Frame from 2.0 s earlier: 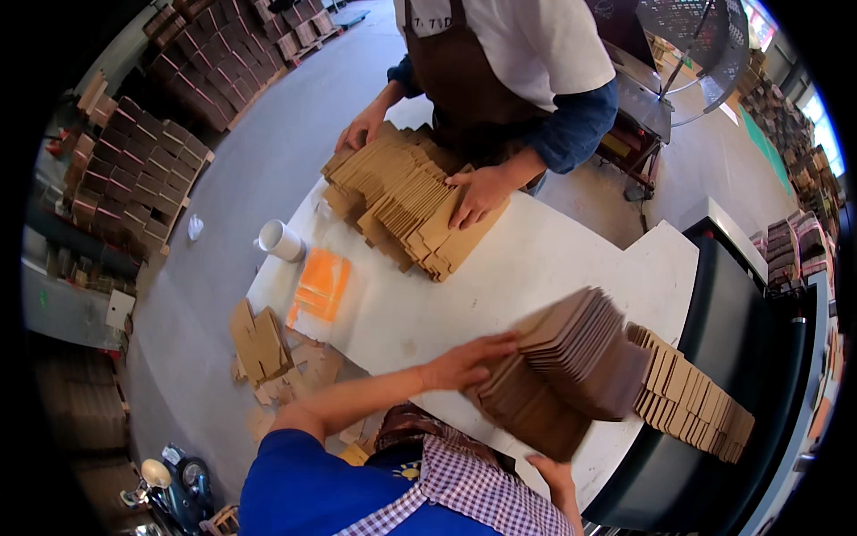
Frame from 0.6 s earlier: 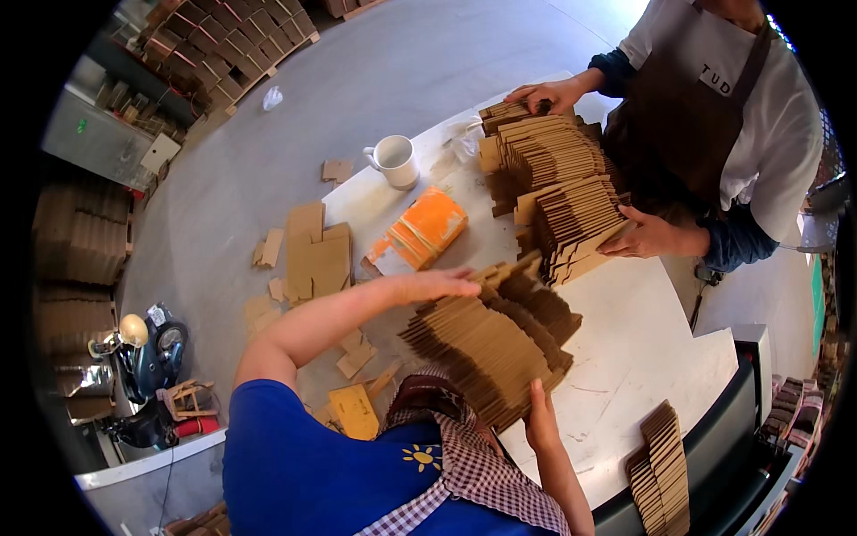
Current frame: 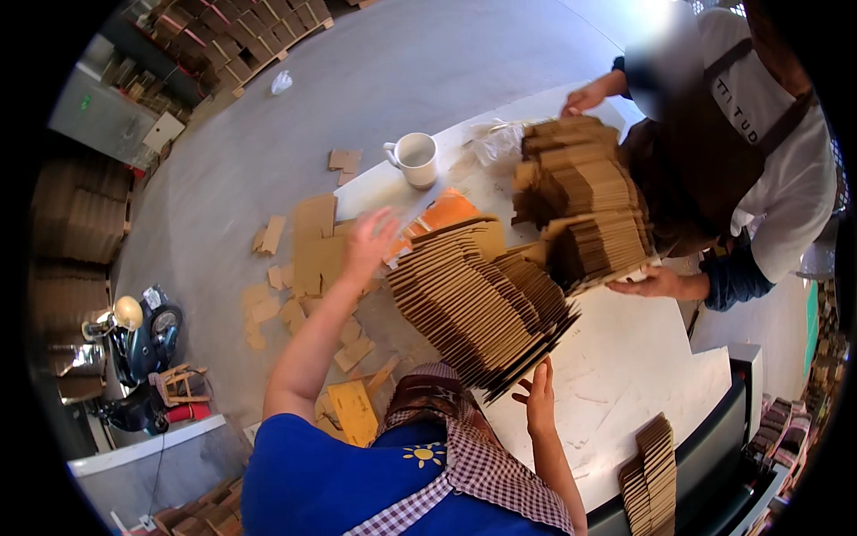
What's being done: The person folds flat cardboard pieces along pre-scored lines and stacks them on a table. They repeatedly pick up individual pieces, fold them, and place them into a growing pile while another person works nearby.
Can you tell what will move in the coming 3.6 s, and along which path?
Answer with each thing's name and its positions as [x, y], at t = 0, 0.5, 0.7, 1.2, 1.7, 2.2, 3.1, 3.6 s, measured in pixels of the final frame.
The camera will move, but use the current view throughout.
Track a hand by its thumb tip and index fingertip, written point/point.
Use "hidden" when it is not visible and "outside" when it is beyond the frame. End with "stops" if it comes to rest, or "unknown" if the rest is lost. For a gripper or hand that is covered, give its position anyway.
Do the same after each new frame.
small bundle of brown cardboard blanks: [319, 244] [330, 240] [324, 243] [447, 302] [567, 443] [571, 449] [566, 436] [567, 444]
left hand: [396, 226]/[385, 209] [318, 249]/[309, 246] [306, 252]/[301, 252] [399, 315]/[410, 291] [554, 442]/[564, 418] [569, 458]/[573, 436] [555, 451]/[567, 421] [577, 454]/[602, 433]
right hand: [541, 365]/[544, 353] [544, 373]/[553, 363] [548, 382]/[555, 373] [586, 432]/[589, 383] [558, 465]/[571, 447] [558, 472]/[571, 451] [539, 457]/[565, 439] [533, 459]/[561, 437]

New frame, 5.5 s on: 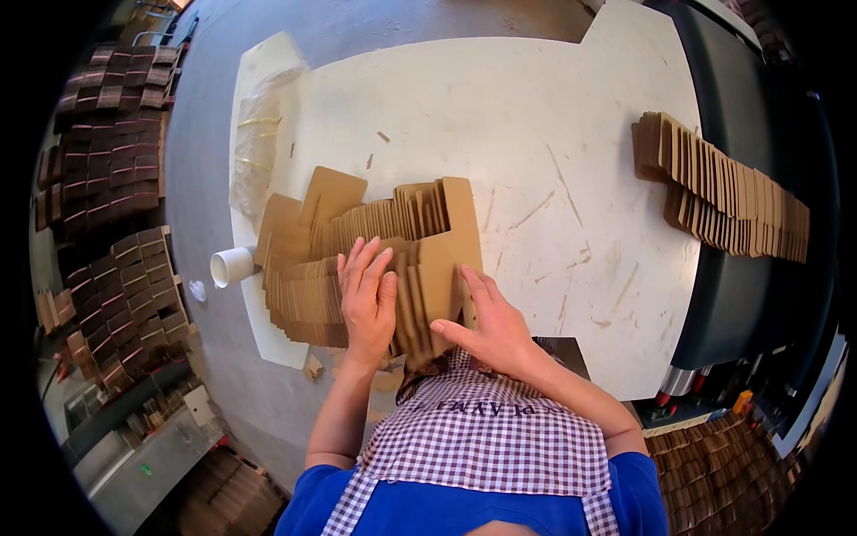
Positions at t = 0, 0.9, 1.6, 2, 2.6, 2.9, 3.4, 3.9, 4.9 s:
flat brown cardboard blank: hidden hidden hidden hidden hidden hidden [593, 196] [537, 266] [553, 258]
left hand: [388, 275]/[389, 252] [634, 187]/[625, 182] [694, 215]/[673, 180] [680, 176]/[663, 161] [672, 169]/[665, 160] [659, 185]/[653, 156] [557, 172]/[545, 135] [510, 200]/[500, 177] [512, 278]/[504, 233]
right hand: [442, 325]/[473, 268] [660, 266]/[646, 258] [727, 244]/[708, 226] [727, 250]/[710, 234] [724, 249]/[709, 233] [717, 248]/[696, 235] [698, 240]/[685, 230] [545, 355]/[563, 291] [586, 279]/[584, 266]

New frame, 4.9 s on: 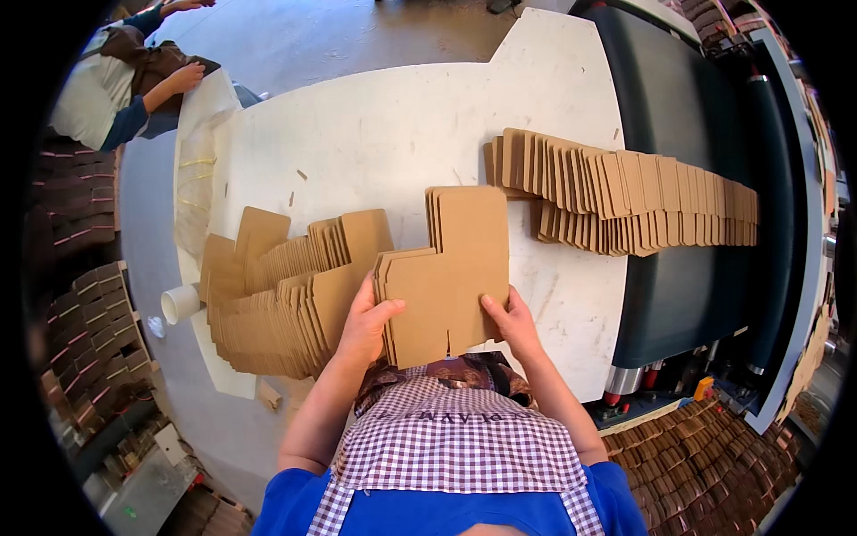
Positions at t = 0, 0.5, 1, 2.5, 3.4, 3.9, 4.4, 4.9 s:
flat brown cardboard blank: [449, 279] [500, 272] [559, 340] [559, 334] [546, 331] stops
left hand: [403, 302]/[397, 261] [456, 273]/[462, 242] [543, 325]/[554, 316] [511, 378]/[555, 337] [502, 374]/[545, 341] [502, 371]/[544, 338] stops
right hand: [486, 295]/[489, 282] [527, 309]/[525, 302] [563, 372]/[580, 368] [525, 361]/[555, 342] [500, 391]/[541, 345] stops

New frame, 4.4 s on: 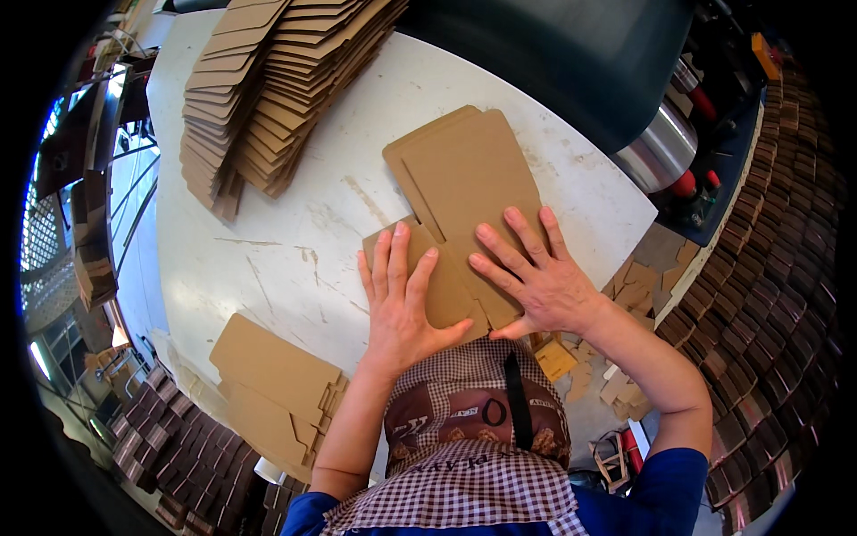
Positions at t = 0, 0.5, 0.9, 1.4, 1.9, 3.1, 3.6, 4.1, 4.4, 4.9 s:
flat brown cardboard blank: [455, 222] [456, 223] [455, 223] [455, 222] [458, 220] [309, 260] [289, 282] [289, 282] [289, 282] hidden
flat brown cardboard blank: hidden hidden hidden hidden hidden [468, 198] [481, 195] [476, 193] [362, 221] [288, 275]
flat brown cardboard blank: hidden hidden hidden hidden hidden hidden hidden hidden [474, 198] [458, 217]

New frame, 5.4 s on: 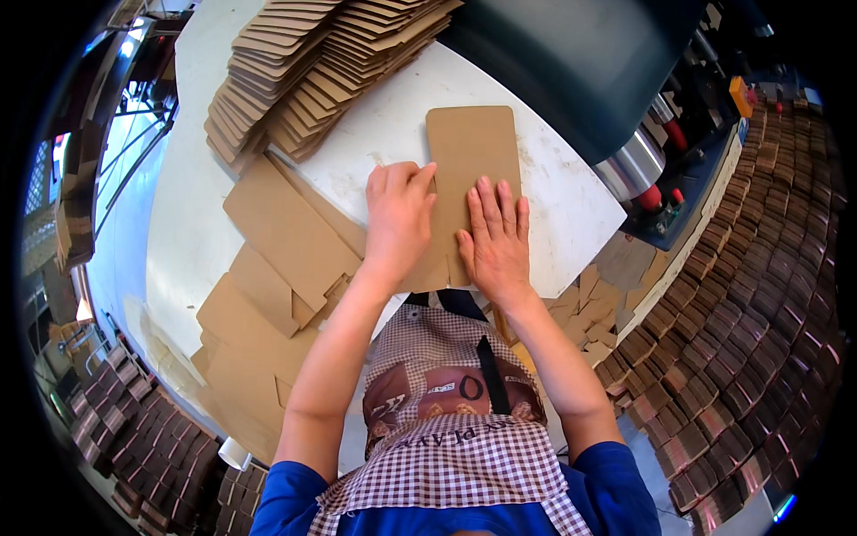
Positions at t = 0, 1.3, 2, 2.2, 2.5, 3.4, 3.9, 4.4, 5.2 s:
flat brown cardboard blank: [458, 201] [453, 200] [448, 200] [447, 200] [449, 200] [451, 200] [452, 200] [464, 203] [325, 239]
flat brown cardboard blank: hidden hidden hidden hidden hidden hidden hidden [447, 139] [466, 199]
left hand: [428, 198]/[431, 170] [456, 260]/[417, 173] [440, 270]/[422, 188] [442, 272]/[420, 189] [447, 275]/[421, 188] [430, 262]/[424, 192] [439, 260]/[436, 224] [415, 254]/[380, 222] [300, 297]/[285, 296]
right hand: [461, 234]/[474, 192] [455, 240]/[456, 200] unknown

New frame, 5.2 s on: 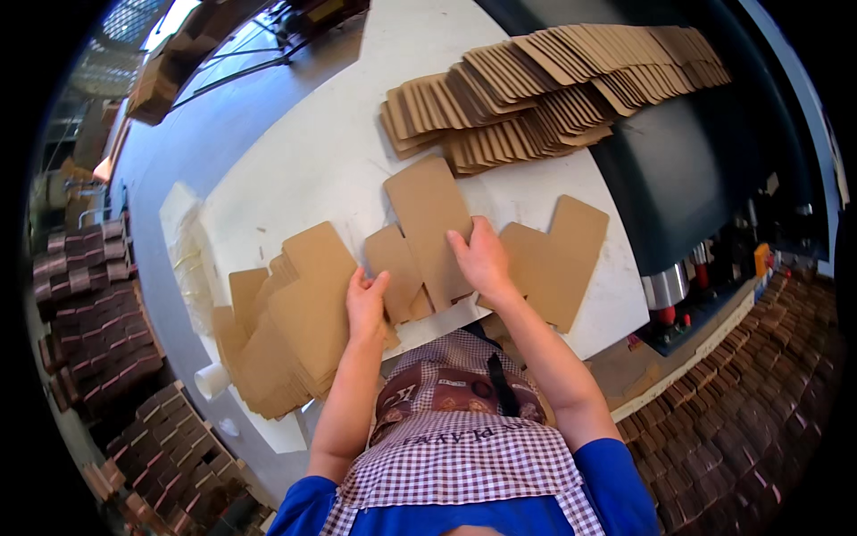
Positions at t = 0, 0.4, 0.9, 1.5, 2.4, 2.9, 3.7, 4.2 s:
flat brown cardboard blank: [422, 241] [365, 265] [353, 260] stops
left hand: [386, 276]/[364, 269] [326, 302]/[298, 281] [526, 255]/[538, 235] [530, 245]/[532, 241] [511, 303]/[533, 240] [513, 304]/[533, 241] [508, 297]/[536, 244] [516, 270]/[530, 239]
right hand: [450, 238]/[471, 227] [481, 276]/[500, 252] [541, 275]/[558, 249] stops

